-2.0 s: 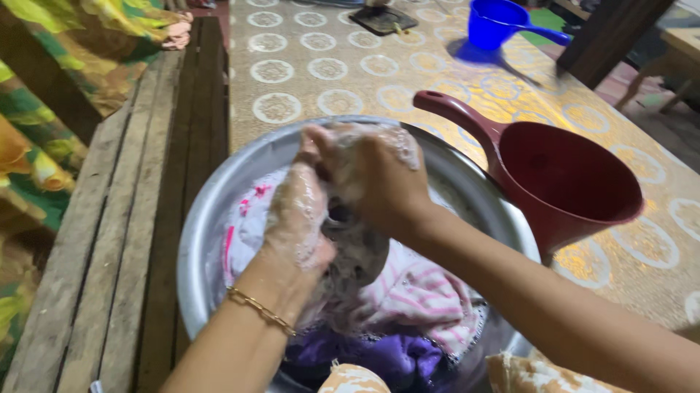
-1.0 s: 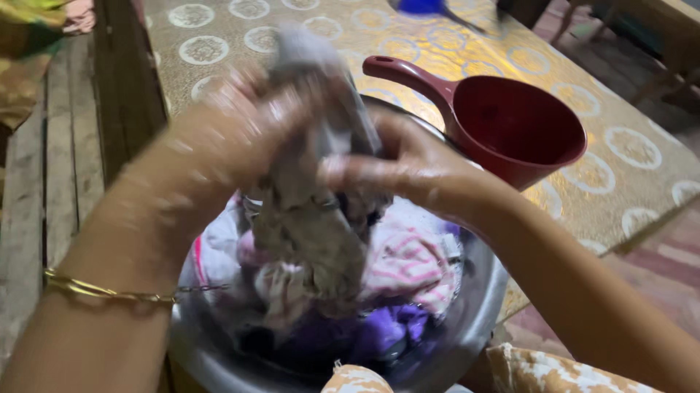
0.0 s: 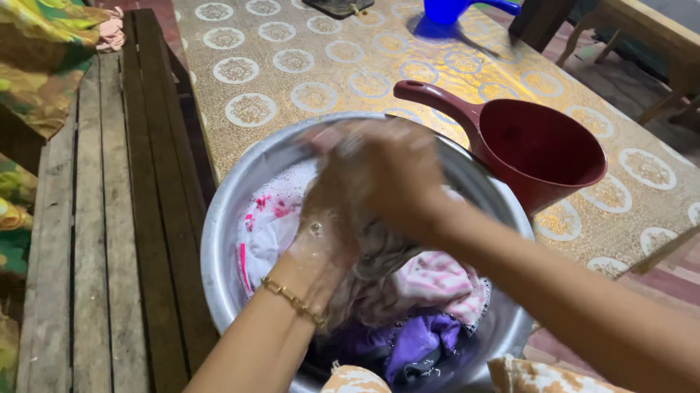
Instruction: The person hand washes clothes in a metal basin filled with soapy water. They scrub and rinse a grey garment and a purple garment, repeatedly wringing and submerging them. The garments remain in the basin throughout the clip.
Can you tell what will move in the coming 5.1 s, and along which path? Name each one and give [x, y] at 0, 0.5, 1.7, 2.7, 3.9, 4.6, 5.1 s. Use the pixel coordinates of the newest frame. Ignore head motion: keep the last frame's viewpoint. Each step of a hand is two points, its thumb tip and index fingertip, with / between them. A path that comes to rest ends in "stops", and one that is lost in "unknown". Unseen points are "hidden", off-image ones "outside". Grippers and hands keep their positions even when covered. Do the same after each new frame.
grey garment: [377, 240] [359, 216] [379, 201] [399, 209] [340, 154] [378, 172] [358, 187]
left hand: [330, 146]/[371, 140] [331, 137]/[327, 125] [311, 138]/[340, 136] [420, 147]/[381, 135] [334, 130]/[323, 96] [267, 76]/[299, 100] [337, 103]/[355, 123]
right hand: [310, 161]/[321, 144] [348, 153]/[358, 132] [421, 109]/[405, 86] [434, 34]/[406, 91] [341, 162]/[356, 110] [446, 195]/[427, 155] [338, 142]/[350, 136]

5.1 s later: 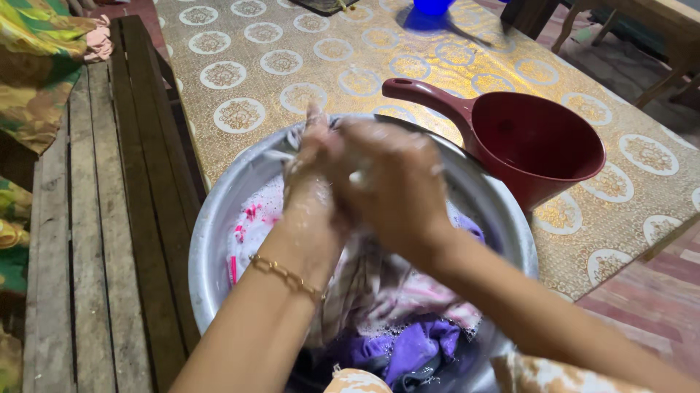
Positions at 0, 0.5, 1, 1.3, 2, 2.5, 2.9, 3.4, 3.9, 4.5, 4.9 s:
grey garment: [345, 191] [374, 141] [373, 201] [372, 197] [371, 149] [383, 117] [372, 153] [350, 185] [367, 176] [456, 136] [517, 140]
left hand: [321, 106]/[341, 126] [259, 63]/[263, 115] [349, 215]/[338, 193] [355, 228]/[325, 174] [343, 109]/[343, 92] [300, 112]/[366, 106] [350, 84]/[330, 81] [357, 153]/[382, 160] [356, 152]/[388, 156] [361, 141]/[387, 175] [414, 194]/[390, 189]
right hand: [319, 147]/[333, 140] [487, 124]/[479, 82] [412, 213]/[399, 195] [426, 199]/[400, 172] [397, 213]/[404, 157] [420, 152]/[419, 81] [430, 156]/[379, 147] [346, 166]/[361, 147] [325, 159]/[358, 142] [502, 84]/[492, 102] [507, 158]/[507, 162]

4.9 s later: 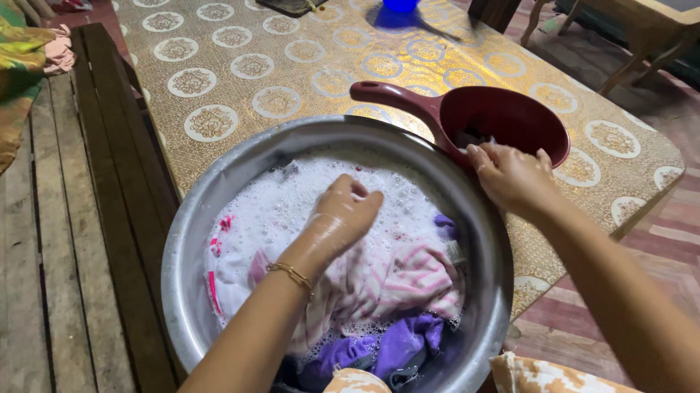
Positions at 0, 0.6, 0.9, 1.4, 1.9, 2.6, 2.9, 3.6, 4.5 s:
purple garment: [388, 346] [388, 346] [388, 346] [410, 208] [402, 169] [345, 154] [392, 181] [355, 215] [359, 217]
pink and white striped garment: [377, 284] [391, 281] [360, 275] [363, 276] [275, 304] stops
left hand: [384, 192]/[362, 188] [411, 267]/[370, 207] [325, 206]/[302, 179] [361, 221]/[362, 178] [398, 177]/[400, 171] [199, 63]/[232, 62] [313, 199]/[264, 142] [309, 191]/[286, 167] [322, 150]/[360, 149]
right hand: [475, 151]/[476, 154] [455, 153]/[454, 135] [434, 236]/[415, 218] [426, 129]/[401, 100] [425, 94]/[405, 45] [452, 82]/[431, 87] [409, 107]/[370, 81] [409, 185]/[398, 149] [316, 137]/[313, 123]

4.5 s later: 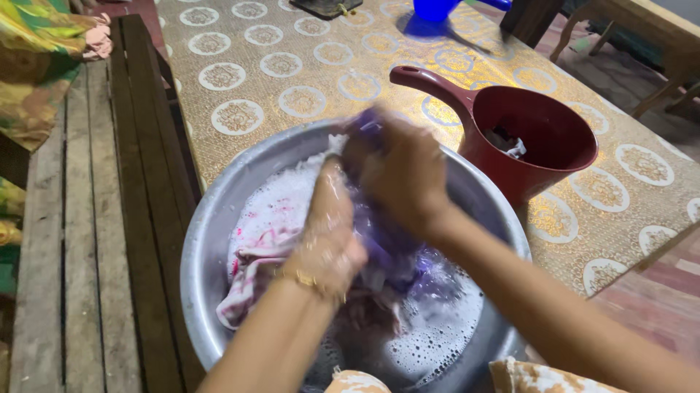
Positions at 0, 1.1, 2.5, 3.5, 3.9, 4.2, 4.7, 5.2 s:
purple garment: [383, 213] [469, 139] [398, 140] [363, 184] [382, 220] [376, 184] [343, 199] [382, 188]
left hand: [347, 146]/[384, 148] [408, 180]/[391, 175] [173, 60]/[182, 61] [266, 101]/[264, 119] [338, 170]/[325, 167] [312, 111]/[353, 123] [341, 128]/[364, 147] [289, 60]/[311, 91]
right hand: [347, 131]/[344, 118] [531, 21]/[507, 16] [495, 117]/[477, 106] [417, 163]/[420, 146] [393, 193]/[401, 177] [372, 144]/[374, 118] [337, 165]/[344, 146] [420, 210]/[426, 191]

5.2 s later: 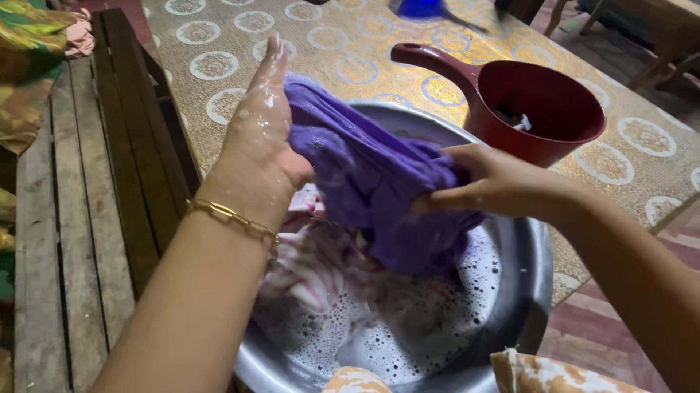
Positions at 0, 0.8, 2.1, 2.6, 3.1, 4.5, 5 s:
purple garment: [383, 180] [406, 213] [373, 159] [365, 197] [391, 185] [396, 191] [392, 157]
left hand: [281, 53]/[304, 85] [336, 99]/[352, 116] [385, 98]/[377, 114] [309, 40]/[381, 34] [341, 76]/[377, 85] [329, 55]/[373, 63] [392, 43]/[420, 53]
right hand: [421, 202]/[426, 183] [358, 91]/[383, 114] [434, 159]/[414, 134] [315, 118]/[329, 79] [351, 68]/[377, 96] [344, 43]/[355, 63] outside/[418, 11]

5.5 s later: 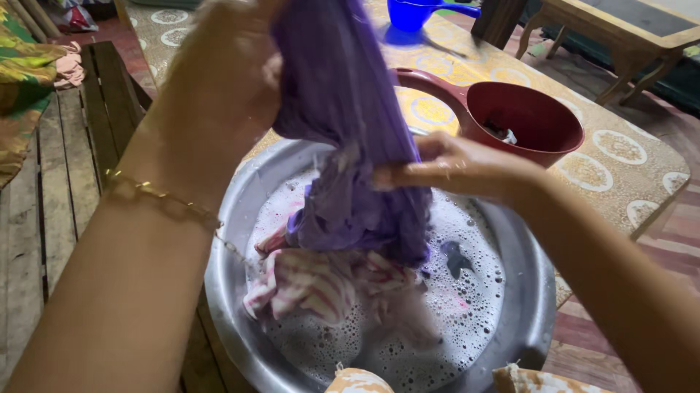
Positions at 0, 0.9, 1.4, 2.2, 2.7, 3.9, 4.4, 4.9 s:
purple garment: [355, 147] [354, 234] [363, 238] [360, 158] [372, 171] [399, 179] [381, 149] [382, 204]
left hand: outside [324, 110]/[371, 125] [345, 97]/[385, 110] [312, 16]/[342, 27] [323, 71]/[367, 95] [427, 167]/[398, 148] [318, 47]/[329, 53] [348, 85]/[382, 99]
right hand: [394, 181]/[383, 175] [314, 139]/[328, 146] [335, 121]/[355, 136] [404, 197]/[393, 184] [344, 93]/[350, 73] [442, 103]/[420, 66] [440, 115]/[426, 80] [364, 70]/[394, 75]

